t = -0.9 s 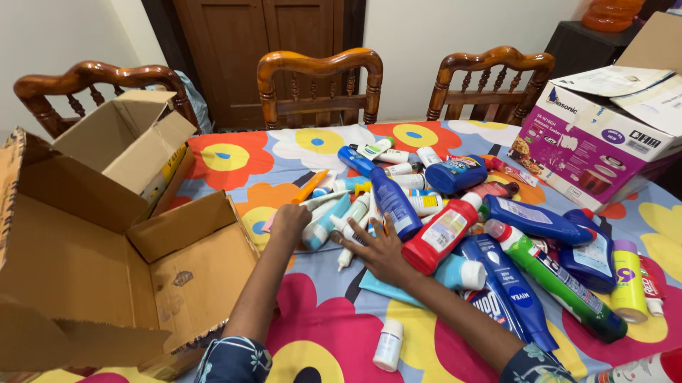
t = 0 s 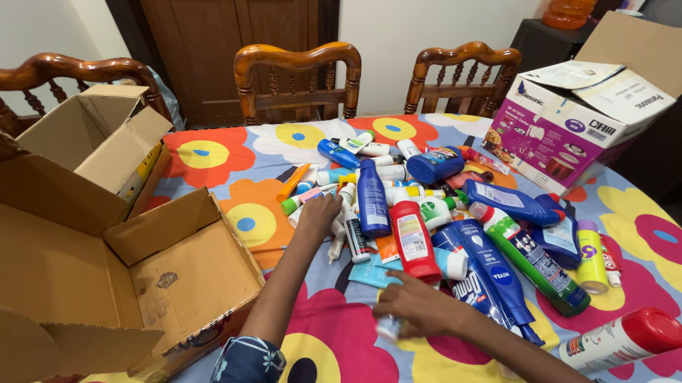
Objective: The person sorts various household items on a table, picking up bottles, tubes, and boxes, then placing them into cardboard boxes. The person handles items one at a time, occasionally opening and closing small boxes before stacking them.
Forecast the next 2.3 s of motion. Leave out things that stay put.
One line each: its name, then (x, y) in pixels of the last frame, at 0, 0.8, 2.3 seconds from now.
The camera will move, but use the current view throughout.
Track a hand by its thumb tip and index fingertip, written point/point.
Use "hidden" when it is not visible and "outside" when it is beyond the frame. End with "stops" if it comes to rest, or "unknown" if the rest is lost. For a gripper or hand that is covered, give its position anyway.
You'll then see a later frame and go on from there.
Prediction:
small white bottle: (389, 327) hidden (296, 331)
red bottle with white cap: (412, 240) (444, 222) (433, 221)
pink tube with white cap: (314, 196) (324, 207) (324, 236)
left hand: (331, 225)/(338, 202) (325, 232)/(312, 200) (277, 259)/(262, 231)
right hand: (395, 343)/(376, 317) (395, 230)/(398, 208) (288, 340)/(290, 306)

